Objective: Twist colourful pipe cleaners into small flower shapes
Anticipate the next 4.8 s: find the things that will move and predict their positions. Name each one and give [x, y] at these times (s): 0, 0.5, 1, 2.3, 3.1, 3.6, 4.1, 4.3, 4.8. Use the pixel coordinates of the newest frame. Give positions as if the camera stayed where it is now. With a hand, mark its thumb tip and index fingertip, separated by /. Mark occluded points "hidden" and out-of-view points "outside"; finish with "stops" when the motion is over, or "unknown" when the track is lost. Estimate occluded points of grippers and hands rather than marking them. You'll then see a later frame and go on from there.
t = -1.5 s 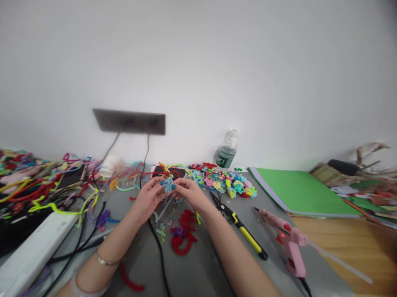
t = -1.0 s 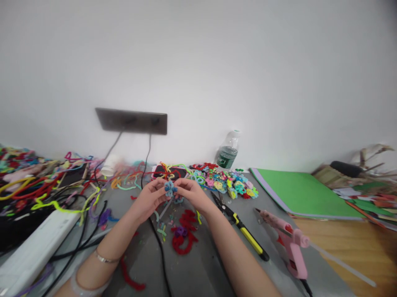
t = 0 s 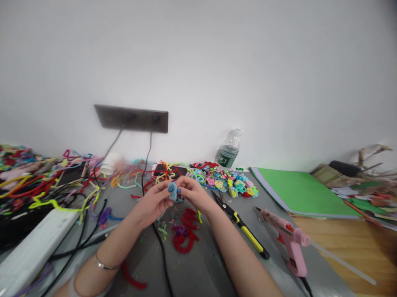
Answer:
light blue pipe cleaner flower: [174, 191] [170, 183] [170, 184] [172, 185] [173, 183] [171, 196] [171, 190] [170, 186] [174, 191]
left hand: [174, 188]/[173, 187] [171, 182]/[168, 182] [174, 190]/[172, 182] [177, 188]/[174, 187] [172, 183]/[169, 187] [170, 197]/[167, 203] [171, 188]/[167, 190] [169, 183]/[167, 187] [177, 191]/[172, 194]

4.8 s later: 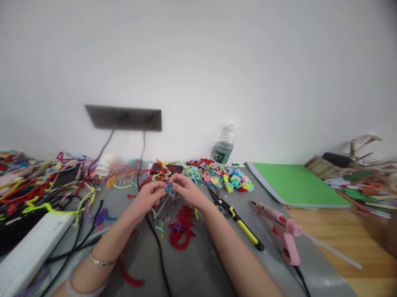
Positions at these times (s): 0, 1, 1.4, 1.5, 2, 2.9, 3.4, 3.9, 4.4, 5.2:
light blue pipe cleaner flower: [169, 189] [171, 184] [171, 182] [172, 182] [171, 182] [168, 182] [167, 178] [168, 188] [167, 182] [169, 183]
left hand: [172, 189]/[168, 192] [171, 184]/[170, 186] [170, 185]/[169, 185] [171, 185]/[170, 186] [171, 185]/[167, 185] [168, 184]/[162, 186] [165, 179]/[164, 181] [168, 187]/[164, 186] [168, 182]/[162, 184] [168, 184]/[166, 184]
right hand: [167, 184]/[171, 186] [171, 180]/[172, 181] [172, 178]/[173, 179] [175, 175]/[173, 179] [171, 178]/[169, 176] [170, 182]/[173, 180] [170, 182]/[173, 177] [166, 185]/[169, 185] [168, 180]/[171, 181] [170, 180]/[171, 180]

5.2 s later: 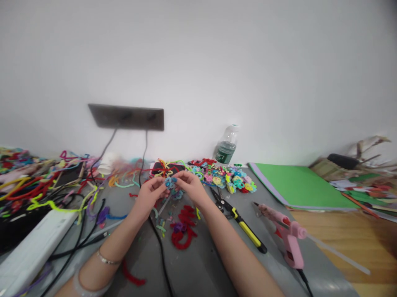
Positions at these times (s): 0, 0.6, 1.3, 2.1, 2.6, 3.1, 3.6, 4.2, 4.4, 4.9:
right hand: [172, 180]/[173, 179] [172, 179]/[171, 178] [174, 180]/[174, 182] [173, 181]/[171, 178] [171, 183]/[169, 180] [171, 182]/[173, 182] [172, 185]/[169, 183] [172, 185]/[170, 188] [173, 184]/[172, 186] [174, 184]/[172, 185]

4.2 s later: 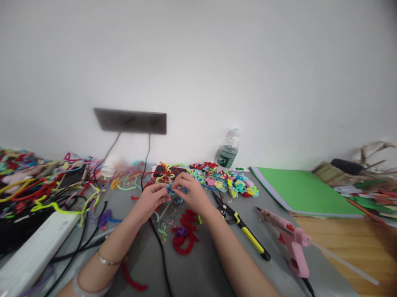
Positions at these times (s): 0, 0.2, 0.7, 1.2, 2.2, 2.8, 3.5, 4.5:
right hand: [174, 188]/[172, 191] [175, 187]/[174, 190] [176, 187]/[174, 188] [176, 187]/[174, 186] [175, 188]/[173, 191] [173, 188]/[175, 187] [173, 185]/[174, 187] [176, 180]/[179, 188]

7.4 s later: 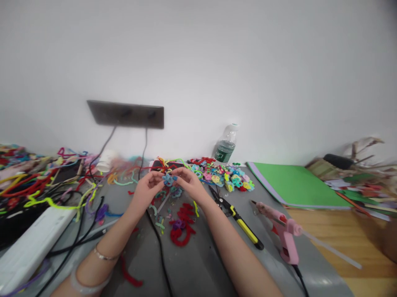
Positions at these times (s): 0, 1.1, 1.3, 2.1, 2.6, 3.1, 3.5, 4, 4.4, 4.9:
light blue pipe cleaner flower: [169, 179] [170, 183] [170, 184] [171, 184] [173, 189] [171, 180] stops
left hand: [168, 182]/[165, 178] [171, 183]/[167, 183] [171, 184]/[169, 182] [170, 183]/[168, 180] [173, 187]/[167, 181] [171, 181]/[167, 183] [171, 182]/[169, 184] [172, 182]/[171, 184] [171, 182]/[169, 184] [171, 180]/[168, 180]
right hand: [172, 179]/[171, 175] [171, 181]/[172, 181] [171, 181]/[172, 181] [172, 180]/[172, 183] [173, 183]/[173, 185] [170, 183]/[172, 183] [173, 182]/[173, 182] [174, 180]/[175, 180] stops

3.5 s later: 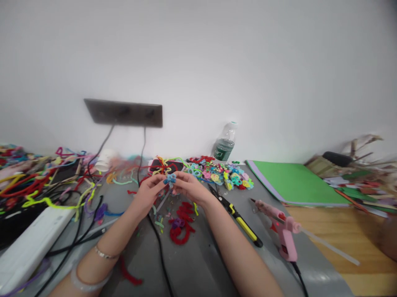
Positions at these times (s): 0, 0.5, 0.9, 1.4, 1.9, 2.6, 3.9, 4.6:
right hand: [172, 181]/[172, 180] [173, 179]/[174, 179] [175, 173]/[174, 177] [175, 173]/[175, 176] [172, 177]/[173, 180] [172, 178]/[171, 181] [174, 177]/[172, 180] [170, 179]/[172, 183]

